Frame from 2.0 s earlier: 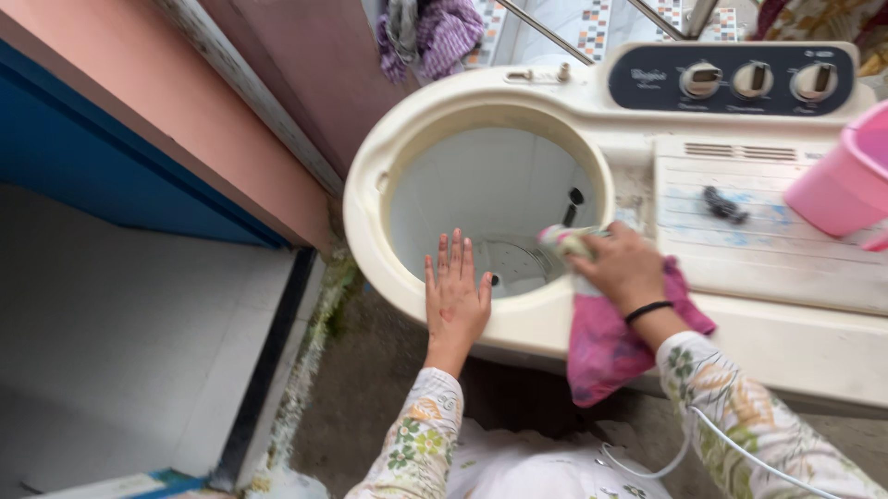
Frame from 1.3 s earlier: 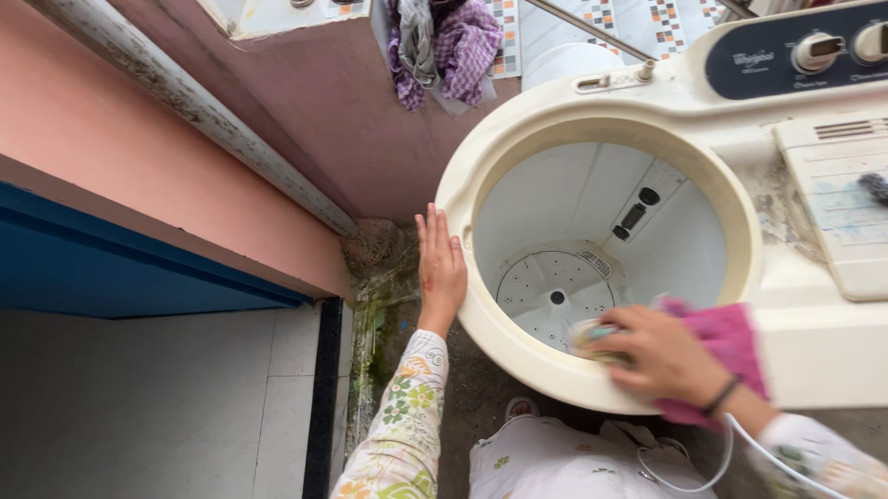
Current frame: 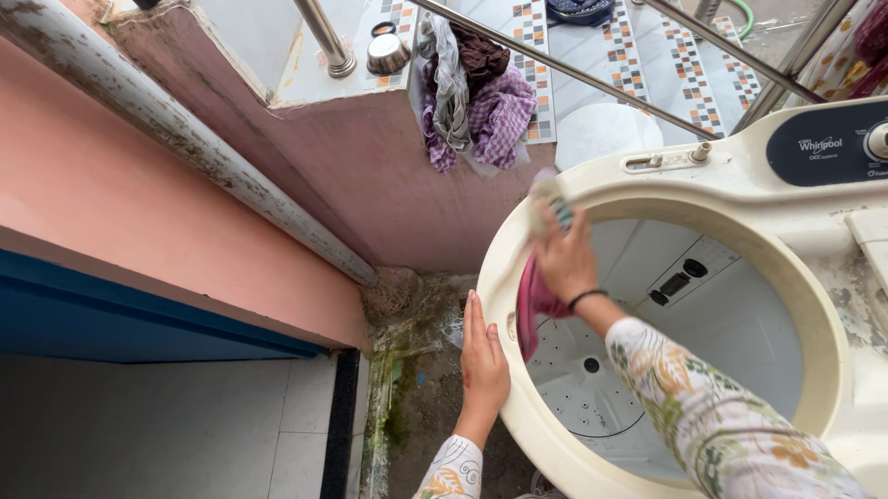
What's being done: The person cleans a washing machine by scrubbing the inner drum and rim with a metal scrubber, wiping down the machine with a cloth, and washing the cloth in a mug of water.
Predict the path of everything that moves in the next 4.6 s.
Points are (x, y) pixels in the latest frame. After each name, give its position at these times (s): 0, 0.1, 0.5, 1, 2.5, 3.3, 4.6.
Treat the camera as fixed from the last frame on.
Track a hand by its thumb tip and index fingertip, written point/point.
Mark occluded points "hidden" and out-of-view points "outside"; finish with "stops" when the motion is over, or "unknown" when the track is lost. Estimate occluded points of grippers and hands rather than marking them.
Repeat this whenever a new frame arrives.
pink patterned cloth: (541, 270) (571, 239) (529, 286) outside outside outside outside
dark metal scrubber: outside outside outside outside outside hidden (881, 300)
left hand: (490, 324)/(472, 292) (490, 325)/(472, 292) (499, 318)/(466, 286) (522, 326)/(487, 291) (798, 479)/(741, 425) (809, 486)/(759, 427) (801, 482)/(759, 422)
right hand: (538, 236)/(547, 201) (599, 186)/(637, 163) (514, 275)/(532, 241) (610, 485)/(582, 432) outside outside/(884, 333) outside

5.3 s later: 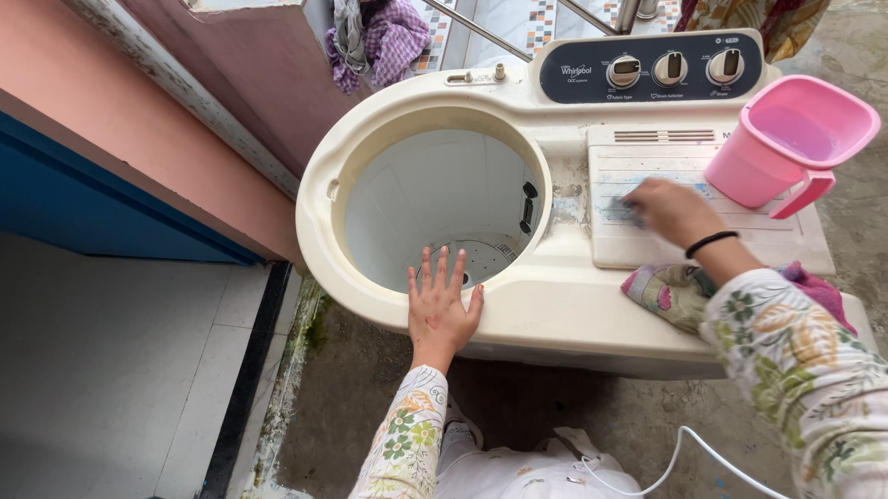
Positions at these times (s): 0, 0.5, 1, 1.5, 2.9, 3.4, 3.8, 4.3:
dark metal scrubber: (624, 207) (607, 208) (562, 187) (498, 166) (467, 123) (460, 119) stops
left hand: (478, 288)/(461, 249) (481, 289)/(464, 251) (479, 282)/(469, 245) (360, 144)/(351, 112) (359, 129)/(363, 104) stops
right hand: (639, 207)/(630, 201) (613, 218)/(619, 216) (587, 185)/(572, 184) (518, 169)/(516, 169) (466, 137)/(469, 139) (468, 132)/(472, 133) stops

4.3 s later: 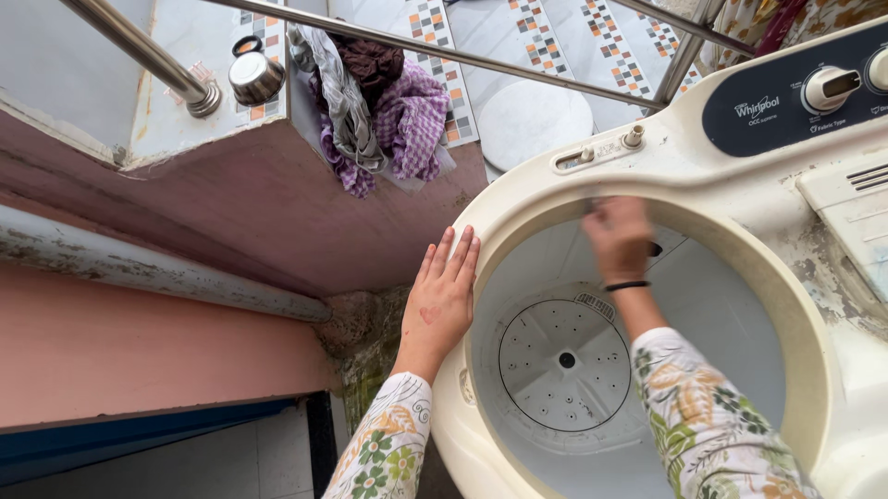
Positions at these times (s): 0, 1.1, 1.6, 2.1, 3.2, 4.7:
dark metal scrubber: (594, 207) (625, 194) (627, 176) (631, 161) (629, 146) (737, 206)
right hand: (596, 215)/(604, 212) (622, 203)/(628, 202) (630, 187)/(634, 179) (635, 176)/(640, 161) (628, 167)/(629, 168) (738, 218)/(749, 212)

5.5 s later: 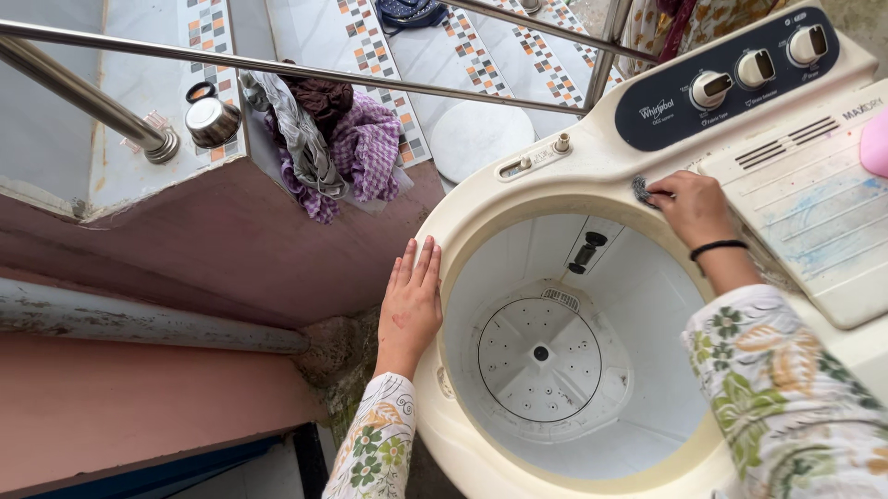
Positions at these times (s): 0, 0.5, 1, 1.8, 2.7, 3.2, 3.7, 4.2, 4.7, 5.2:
dark metal scrubber: (642, 190) (644, 196) (606, 200) (535, 222) (472, 274) (500, 241) (488, 243) (497, 242) (462, 278) (490, 250)
right hand: (653, 196)/(652, 187) (657, 194)/(656, 185) (611, 211)/(615, 205) (530, 225)/(531, 221) (488, 265)/(486, 264) (499, 247)/(497, 245) (488, 241)/(491, 230) (503, 240)/(504, 237) (479, 270)/(479, 269) (495, 251)/(490, 249)

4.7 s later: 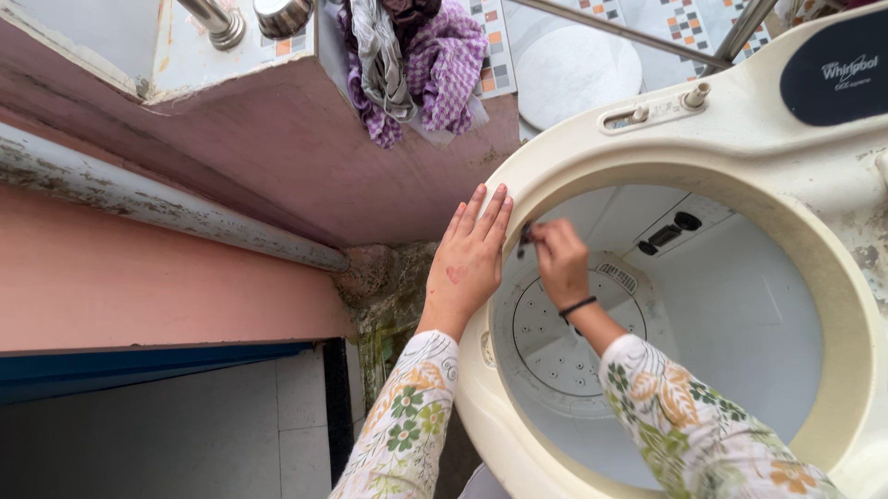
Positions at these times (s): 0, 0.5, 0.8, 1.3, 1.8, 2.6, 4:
dark metal scrubber: (526, 236) (564, 210) (548, 220) (568, 208) (535, 229) (559, 217) (515, 253)
right hand: (547, 230)/(547, 229) (569, 212)/(564, 209) (563, 219)/(559, 217) (570, 212)/(570, 213) (554, 230)/(549, 225) (560, 216)/(559, 211) (530, 250)/(529, 243)

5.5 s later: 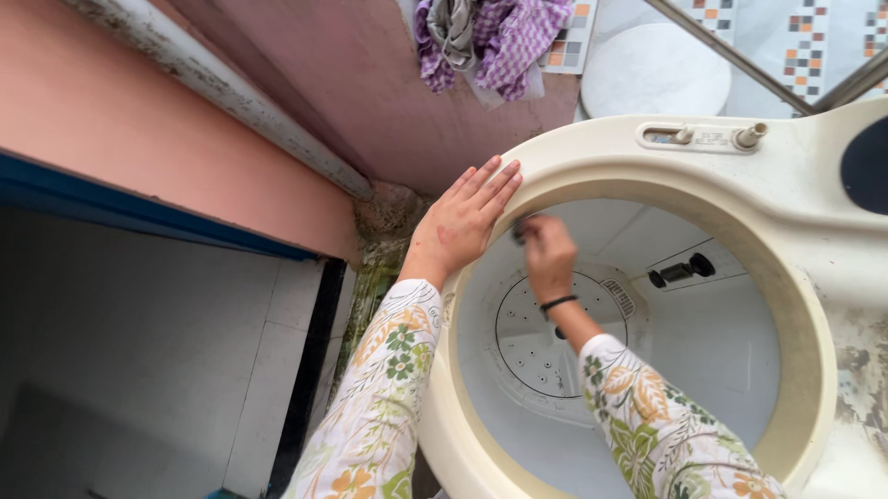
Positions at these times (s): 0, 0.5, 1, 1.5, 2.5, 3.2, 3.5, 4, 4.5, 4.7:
dark metal scrubber: (522, 229) (509, 230) (528, 223) (525, 225) (512, 230) (539, 219) (526, 224) (554, 208) (527, 214) (505, 233)
right hand: (537, 225)/(536, 219) (525, 234)/(524, 230) (530, 225)/(526, 221) (533, 225)/(531, 220) (533, 225)/(529, 223) (536, 220)/(528, 219) (537, 223)/(531, 219) (550, 209)/(544, 205) (537, 214)/(531, 207) (528, 225)/(520, 220)

